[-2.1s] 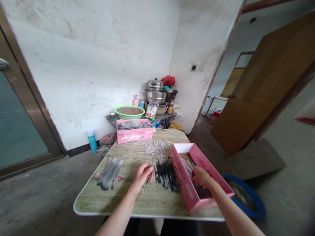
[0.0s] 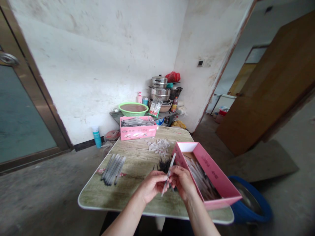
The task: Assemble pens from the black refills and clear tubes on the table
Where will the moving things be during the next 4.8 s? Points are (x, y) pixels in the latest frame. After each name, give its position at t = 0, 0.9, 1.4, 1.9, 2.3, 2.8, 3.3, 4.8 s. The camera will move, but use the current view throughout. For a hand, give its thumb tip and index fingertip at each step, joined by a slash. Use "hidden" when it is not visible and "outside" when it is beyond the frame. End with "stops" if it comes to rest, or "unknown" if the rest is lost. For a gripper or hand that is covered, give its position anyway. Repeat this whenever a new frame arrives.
clear pen tube: (171, 165) (150, 166) (150, 168) (153, 172) stops
left hand: (168, 178)/(170, 183) (148, 161)/(149, 162) (148, 165)/(148, 166) (149, 167)/(150, 168) (149, 167)/(150, 169) (150, 168)/(150, 169) (151, 168)/(151, 169) (153, 170)/(152, 170)
right hand: (171, 167)/(172, 172) (172, 180)/(171, 183) (169, 187)/(167, 190) (171, 178)/(171, 181) (170, 181)/(167, 179) (167, 177)/(168, 180) (164, 177)/(165, 178) (168, 174)/(166, 180)

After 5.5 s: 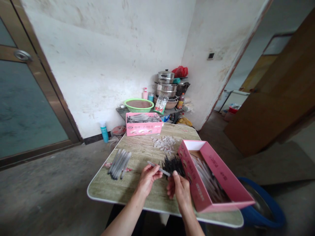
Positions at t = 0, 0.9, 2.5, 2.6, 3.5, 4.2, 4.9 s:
clear pen tube: (160, 169) (160, 170) (166, 172) (166, 171) (165, 173) (163, 172) (162, 174)
left hand: (159, 167)/(158, 167) (159, 167)/(159, 167) (156, 148)/(154, 148) unknown
right hand: (174, 173)/(170, 181) (172, 173)/(172, 181) (172, 180)/(171, 193) (171, 181)/(171, 193) (172, 182)/(169, 188) (170, 183)/(168, 188) (169, 185)/(166, 184)

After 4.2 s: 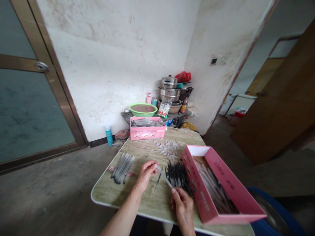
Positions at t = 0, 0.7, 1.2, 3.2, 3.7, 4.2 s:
clear pen tube: (166, 178) (165, 180) (165, 180) (134, 171) stops
left hand: (157, 164)/(158, 164) (158, 165)/(158, 169) (159, 166)/(160, 169) (165, 155)/(168, 156) (162, 165)/(162, 163) (159, 167)/(160, 164)
right hand: (173, 190)/(171, 195) (172, 192)/(169, 191) (172, 190)/(171, 200) (172, 191)/(173, 203) (172, 191)/(173, 201) (177, 190)/(174, 196)

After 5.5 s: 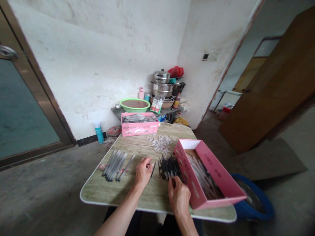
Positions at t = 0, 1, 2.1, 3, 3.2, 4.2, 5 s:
clear pen tube: hidden hidden (178, 154) (166, 154) (162, 159) (144, 161) (149, 167)
black pen refill: hidden (153, 165) (153, 172) (158, 182) (157, 183) hidden hidden
left hand: (152, 164)/(153, 158) (156, 165)/(156, 167) (157, 169)/(160, 171) (161, 177)/(163, 183) (161, 174)/(161, 179) (145, 160)/(144, 158) (148, 164)/(148, 164)
right hand: (173, 179)/(171, 184) (200, 165)/(199, 166) (183, 168)/(181, 165) (164, 163)/(165, 164) (162, 165)/(164, 164) (170, 168)/(169, 172) (166, 179)/(165, 182)

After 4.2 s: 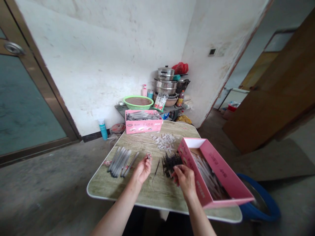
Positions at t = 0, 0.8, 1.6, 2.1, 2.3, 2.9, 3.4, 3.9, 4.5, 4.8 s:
clear pen tube: (148, 158) (154, 164) (154, 165) (154, 165) (154, 165) (150, 161) (148, 160) (148, 161) (150, 161) (150, 162)
left hand: (149, 157)/(149, 155) (152, 162)/(153, 162) (154, 163)/(154, 163) (154, 162)/(154, 162) (154, 162)/(154, 162) (151, 160)/(151, 161) (147, 159)/(146, 159) (147, 159)/(147, 159) (149, 161)/(148, 160) (151, 161)/(151, 162)
right hand: (174, 166)/(173, 170) (170, 176)/(169, 180) (170, 176)/(168, 178) (168, 175)/(169, 176) (166, 177)/(168, 178) (166, 179)/(162, 178) (160, 156)/(158, 159) (152, 147)/(154, 144) (169, 167)/(169, 167) (164, 167)/(164, 167)

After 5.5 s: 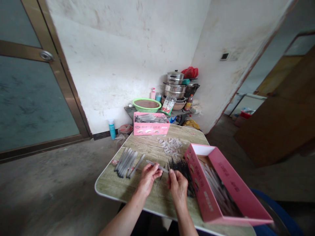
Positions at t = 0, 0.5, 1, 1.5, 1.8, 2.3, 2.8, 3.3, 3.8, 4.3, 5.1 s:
clear pen tube: (158, 167) (159, 168) (159, 168) (160, 168) (160, 168) (173, 174) (174, 172) (173, 174) (170, 175) (168, 174) (166, 174)
left hand: (158, 166)/(158, 165) (159, 167)/(159, 166) (159, 167)/(159, 166) (160, 167)/(160, 167) (160, 167)/(160, 167) (162, 157)/(163, 156) (169, 157)/(168, 156) (159, 159)/(160, 157) (158, 159)/(160, 158) stops
right hand: (172, 171)/(170, 182) (173, 172)/(171, 182) (173, 173)/(171, 181) (173, 174)/(171, 184) (173, 174)/(171, 186) (177, 182)/(175, 193) (180, 185)/(176, 195) (179, 186)/(176, 196) (176, 186)/(175, 198) (175, 187)/(173, 197) (174, 187)/(173, 196)

